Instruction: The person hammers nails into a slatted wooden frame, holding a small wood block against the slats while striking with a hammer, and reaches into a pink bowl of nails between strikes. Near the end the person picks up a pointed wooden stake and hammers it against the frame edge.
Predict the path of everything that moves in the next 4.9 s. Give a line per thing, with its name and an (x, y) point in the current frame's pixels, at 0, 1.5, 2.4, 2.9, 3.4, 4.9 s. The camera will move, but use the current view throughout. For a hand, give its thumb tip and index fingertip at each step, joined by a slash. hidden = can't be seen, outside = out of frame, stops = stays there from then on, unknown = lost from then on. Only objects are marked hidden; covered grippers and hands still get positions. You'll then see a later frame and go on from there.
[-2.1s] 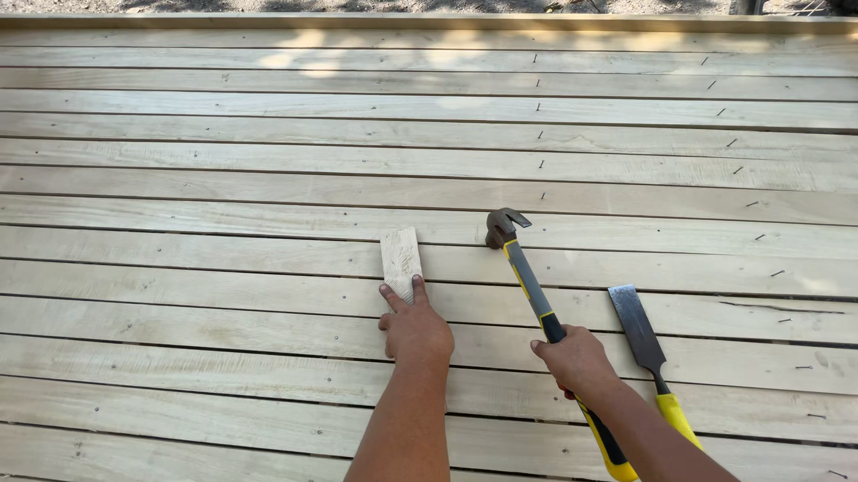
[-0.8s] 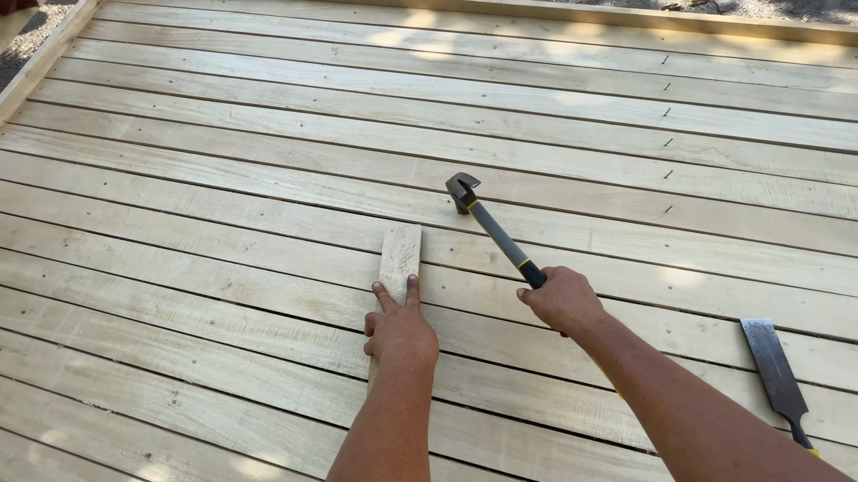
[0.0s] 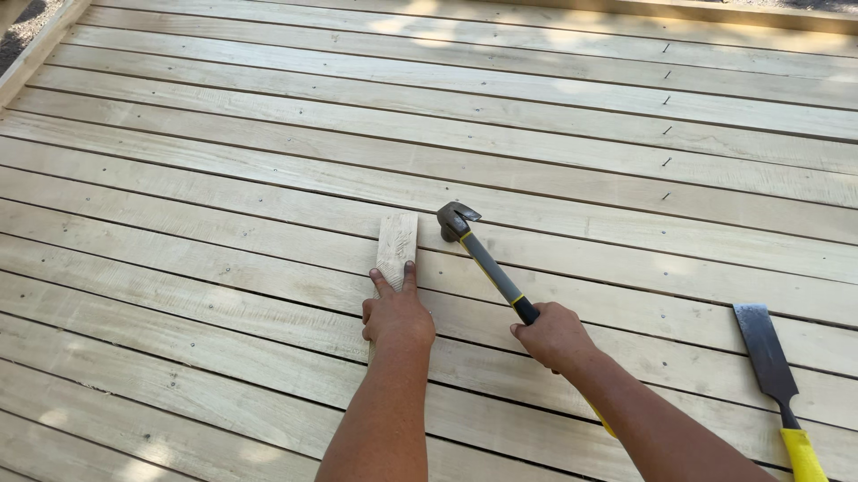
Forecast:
claw hammer with grey and yellow handle: (507, 288) outside outside outside outside outside
pointed wooden block: (395, 257) (643, 397) outside outside outside outside
left hand: (418, 314)/(409, 261) (645, 481)/(653, 405) outside outside outside outside
right hand: (505, 318)/(521, 325) outside outside outside outside outside

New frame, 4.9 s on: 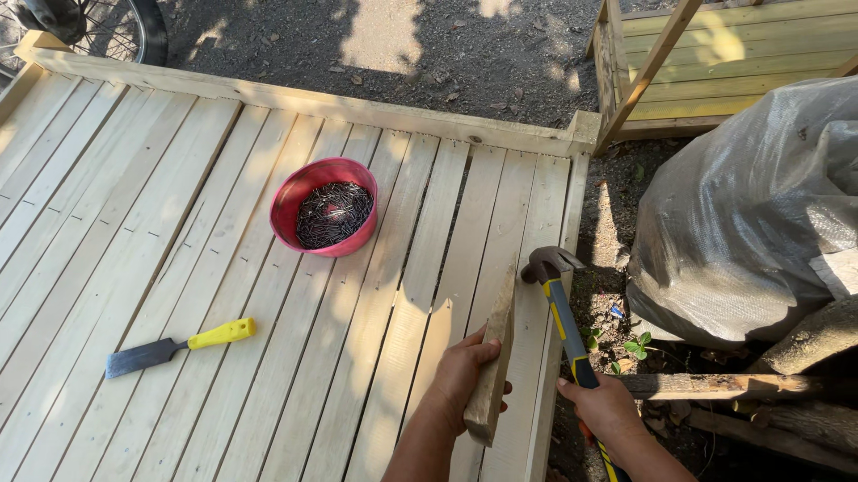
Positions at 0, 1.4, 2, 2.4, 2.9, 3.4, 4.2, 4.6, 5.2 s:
claw hammer with grey and yellow handle: (572, 343) (628, 272) (636, 276) (635, 297) (642, 391) (573, 399) (566, 382) stops
pointed wooden block: (493, 359) (531, 210) (528, 200) (541, 225) (541, 212) (540, 208) (544, 221) (526, 192) (456, 234)
left hand: (496, 345)/(489, 331) (554, 253)/(529, 184) (554, 247)/(523, 181) (563, 253)/(541, 191) (561, 259)/(537, 182) (557, 257)/(536, 193) (559, 270)/(539, 203) (553, 244)/(520, 170) (488, 271)/(452, 204)
right hand: (559, 385)/(579, 400) (602, 320)/(616, 342) (617, 328)/(640, 348) (630, 347)/(648, 360) (622, 428)/(635, 434) (578, 432)/(585, 422) (570, 426)/(582, 418) (573, 429)/(585, 428) (572, 425)/(587, 432)

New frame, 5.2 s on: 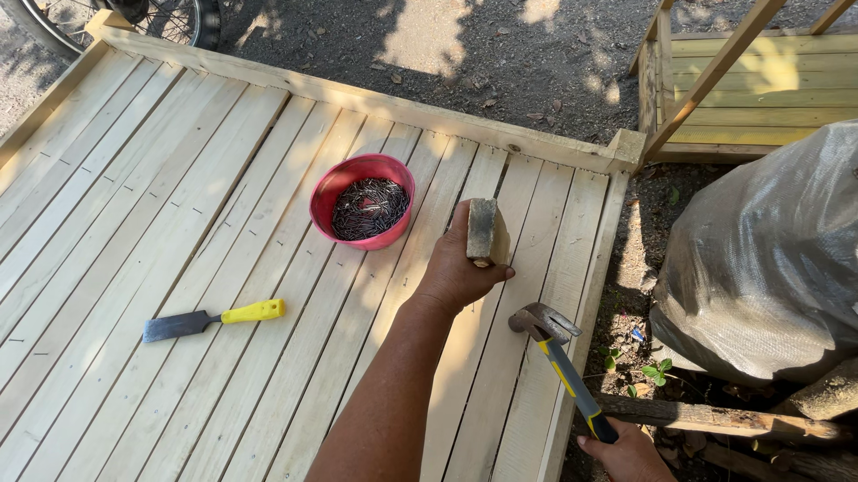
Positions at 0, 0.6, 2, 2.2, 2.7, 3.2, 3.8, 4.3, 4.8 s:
claw hammer with grey and yellow handle: (578, 392) (587, 357) (585, 354) (575, 398) (526, 363) (532, 375) (529, 369) (542, 371) (542, 358)
pointed wooden block: (487, 234) (502, 231) (510, 218) (507, 221) (505, 215) (510, 218) (522, 218) (440, 233) (454, 244)
left hand: (515, 273)/(485, 205) (523, 274)/(504, 205) (529, 271)/(511, 204) (520, 267)/(500, 194) (519, 263)/(493, 189) (521, 268)/(503, 197) (543, 265)/(513, 184) (463, 277)/(439, 209) (469, 283)/(450, 213)
right hand: (581, 437)/(595, 446) (582, 395)/(597, 407) (572, 398)/(581, 414) (569, 431)/(581, 431) (535, 406)/(548, 405) (535, 410)/(547, 418) (536, 412)/(553, 420) (546, 415)/(567, 426) (539, 398)/(560, 414)

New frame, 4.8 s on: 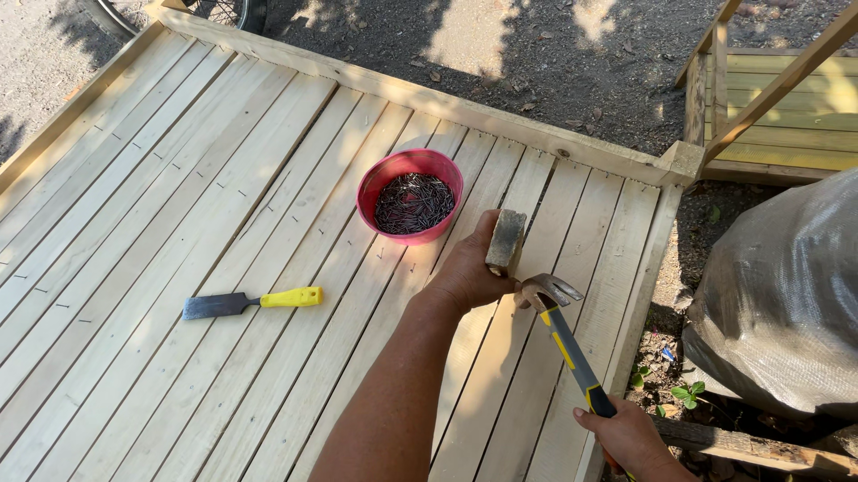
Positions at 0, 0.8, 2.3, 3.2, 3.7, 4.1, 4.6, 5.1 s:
claw hammer with grey and yellow handle: (581, 370) (562, 378) (533, 360) (547, 374) (547, 371) (548, 367) (519, 335) (508, 338)
pointed wooden block: (507, 244) (531, 213) (529, 215) (422, 235) (409, 242) (422, 238) stops
left hand: (520, 285)/(505, 212) (537, 241)/(535, 188) (522, 240)/(528, 200) (416, 236)/(406, 202) (399, 245)/(391, 214) (412, 239)/(411, 206) (403, 234)/(401, 200) (408, 229)/(409, 194)
right hand: (576, 411)/(598, 429) (565, 421)/(582, 426) (534, 400)/(550, 403) (551, 420)/(563, 416) (551, 414)/(565, 417) (550, 410)/(564, 422) (510, 373)/(526, 378) (511, 375)/(530, 385)

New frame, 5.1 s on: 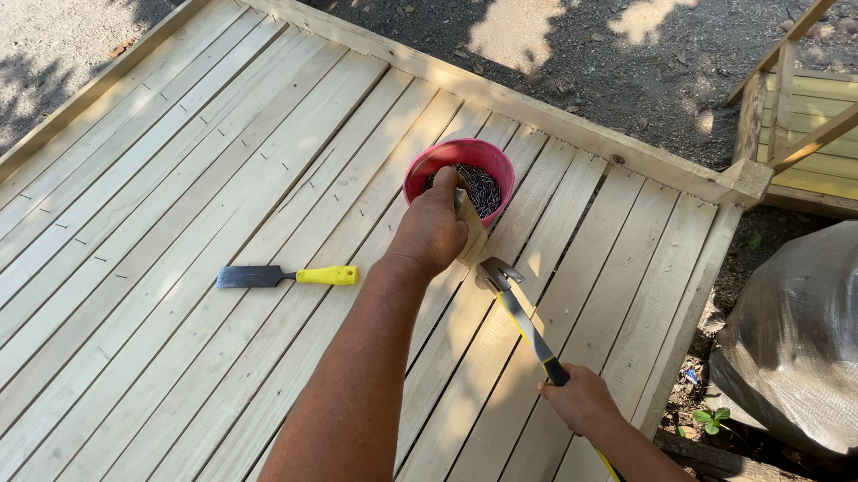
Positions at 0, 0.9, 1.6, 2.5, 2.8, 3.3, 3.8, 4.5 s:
claw hammer with grey and yellow handle: (536, 343) (575, 368) (610, 400) (676, 365) (674, 362) (678, 363) (729, 350) (791, 289)
pointed wooden block: (469, 226) (476, 237) (505, 228) (644, 207) (648, 218) (673, 202) (688, 176) (707, 185)
left hand: (455, 221)/(460, 185) (472, 241)/(460, 209) (503, 210)/(491, 195) (644, 223)/(625, 200) (648, 234)/(626, 211) (669, 218)/(649, 191) (709, 182)/(684, 150) (742, 185)/(713, 154)
right hand: (537, 381)/(555, 393) (571, 415)/(593, 430) (608, 439)/(619, 448) (655, 396)/(668, 405) (659, 391)/(670, 395) (663, 389)/(664, 393) (704, 383)/(710, 397) (773, 328)/(783, 344)

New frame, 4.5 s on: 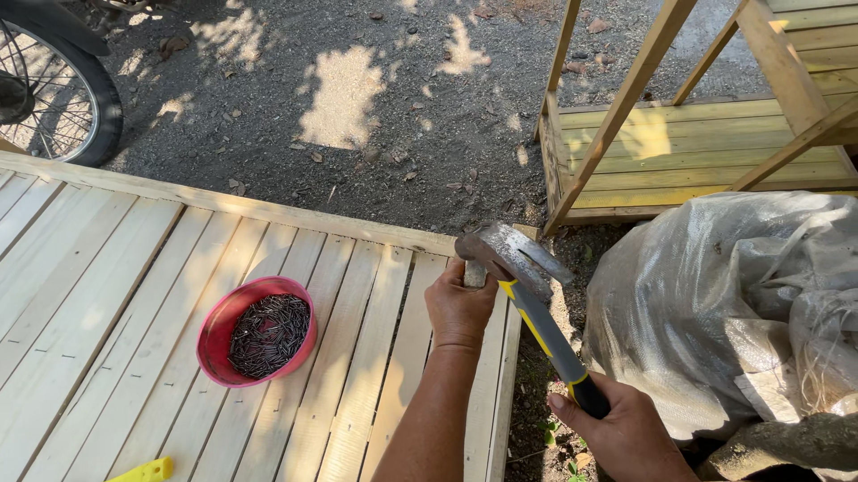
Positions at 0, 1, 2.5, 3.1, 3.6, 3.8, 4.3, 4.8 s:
claw hammer with grey and yellow handle: (560, 352) (575, 333) (606, 350) (575, 362) (574, 369) (543, 384) (542, 420) (543, 355)
pointed wooden block: (475, 274) (479, 260) (493, 269) (493, 287) (494, 283) (496, 284) (497, 279) (481, 279)
left hand: (497, 271)/(473, 245) (488, 270)/(477, 251) (503, 295)/(487, 277) (505, 300)/(491, 286) (506, 308)/(493, 290) (511, 307)/(493, 291) (506, 301)/(492, 292) (491, 302)/(482, 292)
right hand: (553, 397)/(570, 403) (558, 382)/(576, 401) (568, 392)/(584, 410) (570, 404)/(589, 425) (558, 411)/(571, 426) (540, 427)/(557, 438) (542, 472)/(551, 476) (541, 415)/(559, 429)

